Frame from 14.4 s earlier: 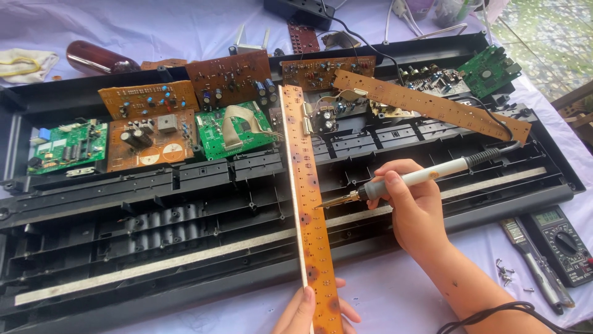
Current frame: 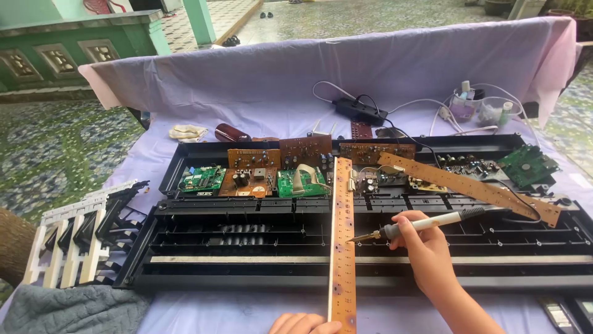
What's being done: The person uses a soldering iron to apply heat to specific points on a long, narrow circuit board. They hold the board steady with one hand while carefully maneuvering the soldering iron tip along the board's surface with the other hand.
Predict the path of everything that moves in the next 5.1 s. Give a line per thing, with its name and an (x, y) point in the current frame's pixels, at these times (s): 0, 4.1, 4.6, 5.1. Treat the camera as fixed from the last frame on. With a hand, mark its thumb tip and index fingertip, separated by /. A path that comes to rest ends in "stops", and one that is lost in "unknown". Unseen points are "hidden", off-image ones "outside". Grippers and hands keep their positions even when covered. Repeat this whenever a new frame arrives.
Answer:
right hand: (401, 220)/(394, 222) (393, 218)/(389, 210) (391, 224)/(388, 212) (390, 226)/(389, 212)

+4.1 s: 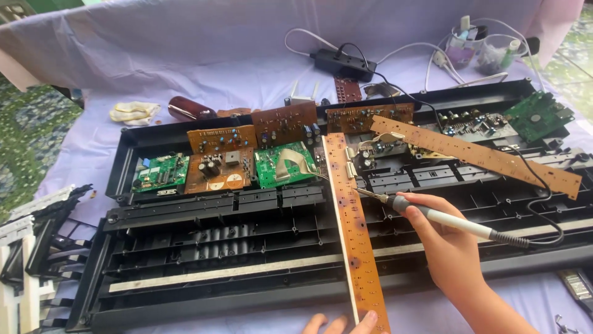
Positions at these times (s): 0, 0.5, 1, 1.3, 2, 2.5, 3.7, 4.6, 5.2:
right hand: (409, 211)/(403, 200) (407, 217)/(402, 202) (406, 220)/(403, 203) (405, 221)/(401, 208) (402, 223)/(398, 209) (410, 216)/(405, 203) stops

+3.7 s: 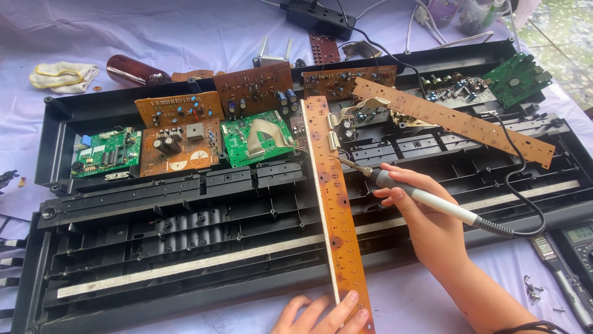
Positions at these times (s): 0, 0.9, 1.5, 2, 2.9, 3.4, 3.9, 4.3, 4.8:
right hand: (395, 190)/(388, 177) (395, 190)/(388, 178) (395, 190)/(388, 178) (402, 192)/(394, 180) (395, 194)/(388, 181) (392, 193)/(390, 182) (390, 196)/(385, 185) (394, 199)/(388, 186) (398, 198)/(393, 188)

